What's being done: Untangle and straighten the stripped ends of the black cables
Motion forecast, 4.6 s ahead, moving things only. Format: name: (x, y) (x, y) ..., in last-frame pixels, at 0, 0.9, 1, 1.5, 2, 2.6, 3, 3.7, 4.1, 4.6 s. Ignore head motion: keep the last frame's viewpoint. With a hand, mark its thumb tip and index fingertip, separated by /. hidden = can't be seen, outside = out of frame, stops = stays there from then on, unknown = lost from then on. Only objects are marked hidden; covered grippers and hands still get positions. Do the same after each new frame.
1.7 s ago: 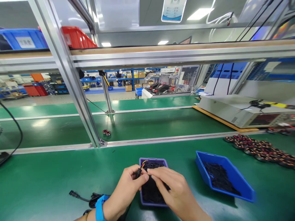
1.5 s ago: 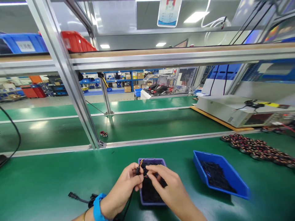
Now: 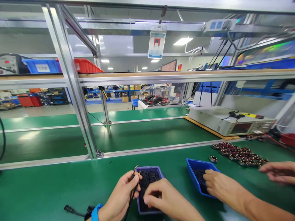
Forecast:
left hand: (141, 173)/(141, 178) (144, 179)/(142, 185) (144, 178)/(142, 185) (144, 179)/(142, 186) (144, 176)/(140, 184) (144, 180)/(141, 187) (144, 180)/(141, 187) (146, 180)/(142, 186) (146, 179)/(142, 187) (145, 186)/(143, 182)
right hand: (147, 199)/(144, 206) (151, 174)/(146, 181) (150, 175)/(146, 182) (149, 175)/(145, 184) (150, 175)/(146, 171) (149, 175)/(145, 174) (150, 174)/(146, 177) (151, 173)/(146, 178) (151, 176)/(143, 177) (148, 180)/(143, 184)

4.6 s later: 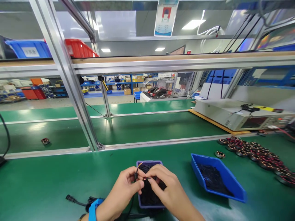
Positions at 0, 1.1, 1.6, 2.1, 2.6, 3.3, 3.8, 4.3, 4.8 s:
left hand: (147, 182)/(144, 177) (139, 167)/(145, 174) (149, 179)/(147, 184) (145, 176)/(145, 180) (145, 176)/(144, 180) (146, 174)/(144, 180) unknown
right hand: (150, 175)/(145, 180) (151, 180)/(147, 183) (150, 172)/(146, 179) (153, 169)/(149, 176) (153, 169)/(149, 176) (152, 168)/(147, 169) (147, 171)/(142, 167) (151, 170)/(147, 169) (154, 172)/(146, 173)

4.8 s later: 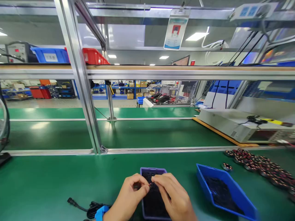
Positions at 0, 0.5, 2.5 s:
left hand: (148, 184)/(148, 189) (152, 183)/(150, 188) (146, 184)/(141, 176)
right hand: (160, 180)/(151, 180) (157, 188)/(146, 181) (148, 187)/(143, 180)

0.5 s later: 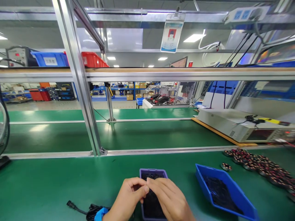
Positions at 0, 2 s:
left hand: (151, 183)/(150, 189) (145, 185)/(141, 177)
right hand: (156, 189)/(146, 182) (147, 188)/(142, 181)

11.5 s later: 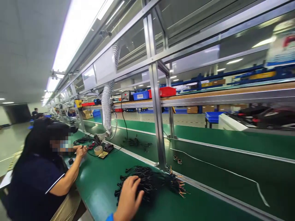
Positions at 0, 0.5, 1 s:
left hand: (139, 189)/(140, 178) (150, 202)/(151, 184) (140, 198)/(145, 181)

